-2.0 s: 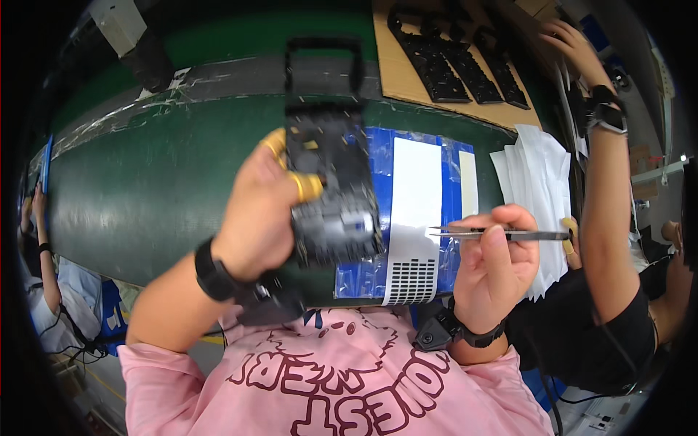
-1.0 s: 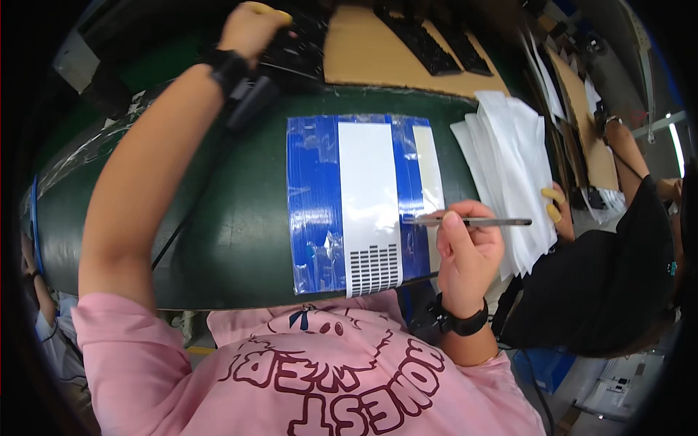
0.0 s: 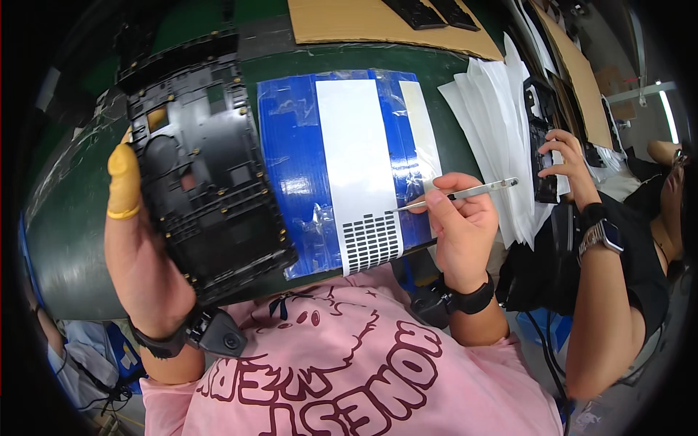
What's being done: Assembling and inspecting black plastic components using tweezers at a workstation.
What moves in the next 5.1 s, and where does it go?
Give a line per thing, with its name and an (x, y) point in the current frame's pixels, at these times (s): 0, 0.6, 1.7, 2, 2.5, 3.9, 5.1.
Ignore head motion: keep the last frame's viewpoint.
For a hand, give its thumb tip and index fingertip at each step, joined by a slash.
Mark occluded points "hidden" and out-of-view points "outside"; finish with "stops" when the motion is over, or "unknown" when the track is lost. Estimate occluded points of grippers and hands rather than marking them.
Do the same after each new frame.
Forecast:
metal tweezers: (456, 195) (402, 206) (384, 203) (383, 203) (395, 192) (463, 194) (399, 187)
black plastic housing: (202, 158) (194, 169) (188, 178) (189, 176) (214, 166) (243, 167) (265, 175)
left hand: (119, 165)/(159, 132) (198, 157)/(250, 120) (200, 163)/(246, 115) (199, 161)/(248, 117) (280, 244)/(251, 123) (193, 158)/(250, 126) (233, 179)/(268, 132)
right hand: (434, 195)/(438, 179) (369, 230)/(380, 166) (355, 218)/(359, 176) (354, 215)/(357, 173) (356, 206)/(357, 171) (457, 182)/(452, 143) (363, 202)/(370, 162)

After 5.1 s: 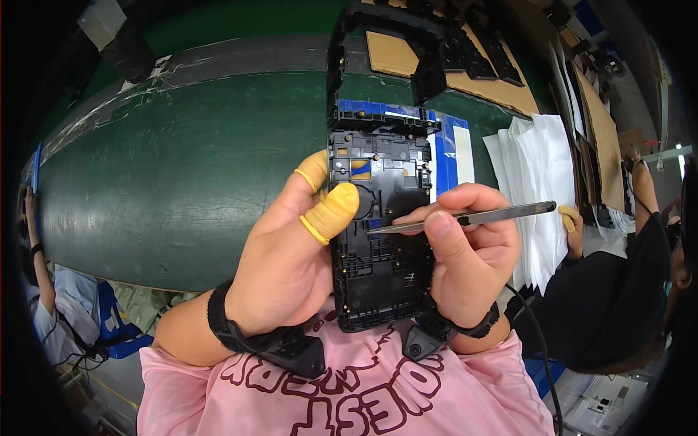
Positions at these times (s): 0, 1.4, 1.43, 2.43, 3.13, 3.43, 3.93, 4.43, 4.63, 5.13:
metal tweezers: (464, 219) (508, 231) (507, 231) (492, 240) (504, 231) (479, 237) (469, 239) (468, 246) (474, 243) (484, 242)
black plastic housing: (382, 191) outside outside hidden hidden hidden hidden hidden hidden hidden
black plastic housing: (467, 52) (467, 52) (467, 52) (364, 135) (395, 171) (389, 175) (376, 180) (377, 184) (377, 181) (346, 138)
left hand: (350, 186)/(368, 153) outside (364, 1)/outside (275, 93)/(326, 108) (357, 162)/(373, 147) (356, 177)/(372, 153) (343, 194)/(358, 160) (347, 202)/(358, 166) (386, 252)/(359, 165) (353, 230)/(305, 119)
right hand: (437, 225)/(445, 197) (497, 220)/(504, 208) (497, 221)/(503, 209) (474, 238)/(479, 228) (496, 227)/(499, 209) (460, 242)/(464, 216) (446, 243)/(450, 219) (444, 250)/(450, 225) (443, 249)/(448, 224) (467, 239)/(470, 225)

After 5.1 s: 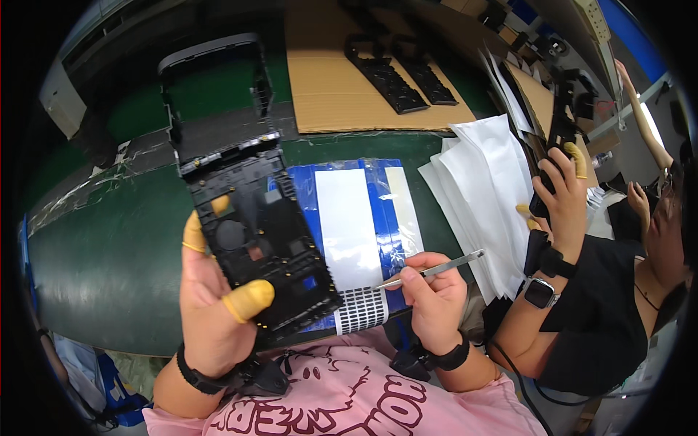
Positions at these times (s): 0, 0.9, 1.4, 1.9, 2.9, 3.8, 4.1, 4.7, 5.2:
metal tweezers: (429, 271) (445, 267) (395, 259) (380, 248) (403, 256) (452, 247) (425, 267) (418, 272) (384, 295)
black plastic housing: (249, 213) (290, 231) (309, 246) (310, 243) (311, 236) (218, 77) hidden hidden hidden
black plastic housing: (390, 82) (390, 82) (390, 82) (390, 82) (390, 82) (357, 94) (299, 95) (271, 258) (295, 261)
left hand: (268, 287)/(224, 200) (249, 243)/(270, 216) (260, 261)/(291, 232) unknown
right hand: (410, 273)/(412, 259) (432, 268)/(432, 249) (374, 263)/(373, 241) (359, 257)/(358, 232) (380, 259)/(379, 238) (439, 240)/(440, 231) (402, 267)/(407, 252) (394, 274)/(400, 259) (376, 297)/(381, 269)

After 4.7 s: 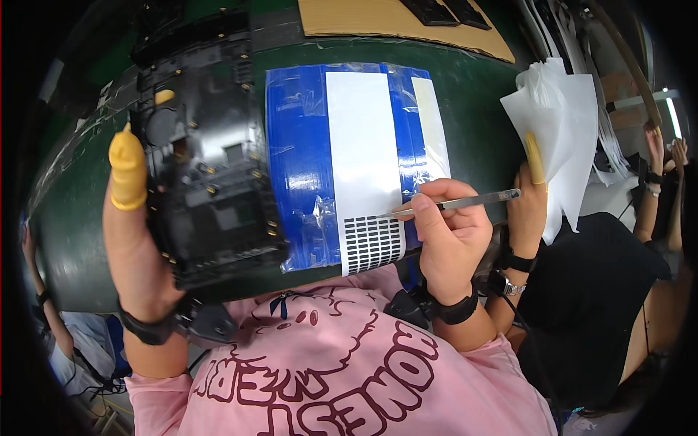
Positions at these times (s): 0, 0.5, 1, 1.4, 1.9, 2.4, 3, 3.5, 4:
metal tweezers: (449, 204) (422, 234) (422, 228) (426, 224) (431, 225) (446, 221) (444, 211) (412, 182) (399, 186)
black plastic housing: (205, 147) (319, 159) (326, 155) (328, 151) (323, 154) (245, 137) (261, 143) (299, 161) hidden
left hand: (122, 141)/(177, 111) (252, 183)/(275, 140) (256, 178)/(278, 132) (261, 179)/(281, 134) (319, 255)/(265, 127) (161, 184)/(180, 99) (167, 154)/(211, 103) (185, 171)/(242, 120) unknown
right hand: (420, 204)/(427, 185) (411, 235)/(421, 193) (401, 232)/(413, 193) (396, 228)/(408, 190) (411, 221)/(423, 188) (414, 215)/(425, 196) (423, 208)/(430, 191) (389, 166)/(389, 120) (367, 188)/(376, 142)

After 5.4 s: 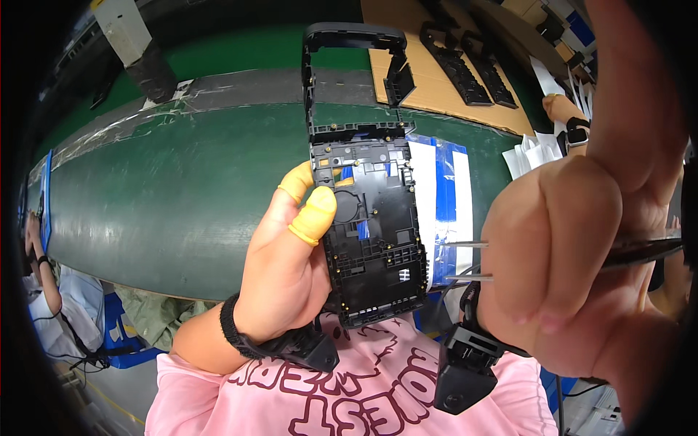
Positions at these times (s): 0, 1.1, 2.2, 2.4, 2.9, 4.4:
metal tweezers: (611, 254) (587, 311) (609, 265) (591, 251) (564, 275) (484, 224)
black plastic housing: (365, 196) (341, 204) (370, 197) (361, 190) (380, 202) (357, 174)
left hand: (321, 198)/(345, 161) (297, 195)/(323, 163) (324, 184)/(348, 155) (313, 178)/(341, 148) (327, 190)/(358, 159) (310, 173)/(329, 140)

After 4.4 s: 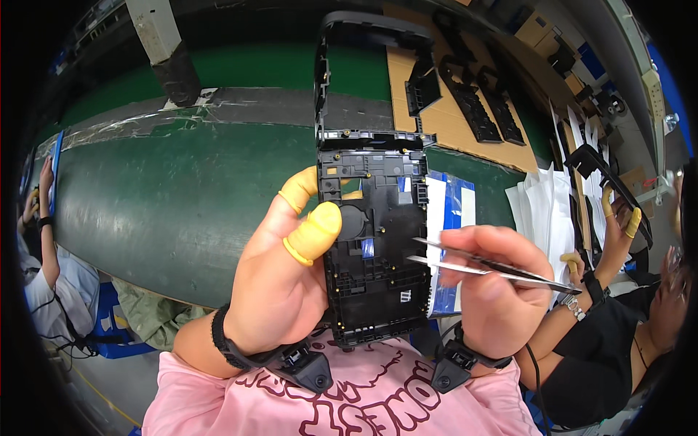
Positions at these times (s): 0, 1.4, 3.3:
metal tweezers: (496, 269) (480, 275) (468, 257)
right hand: (499, 278)/(483, 236) (445, 284)/(470, 263) (451, 261)/(463, 232)

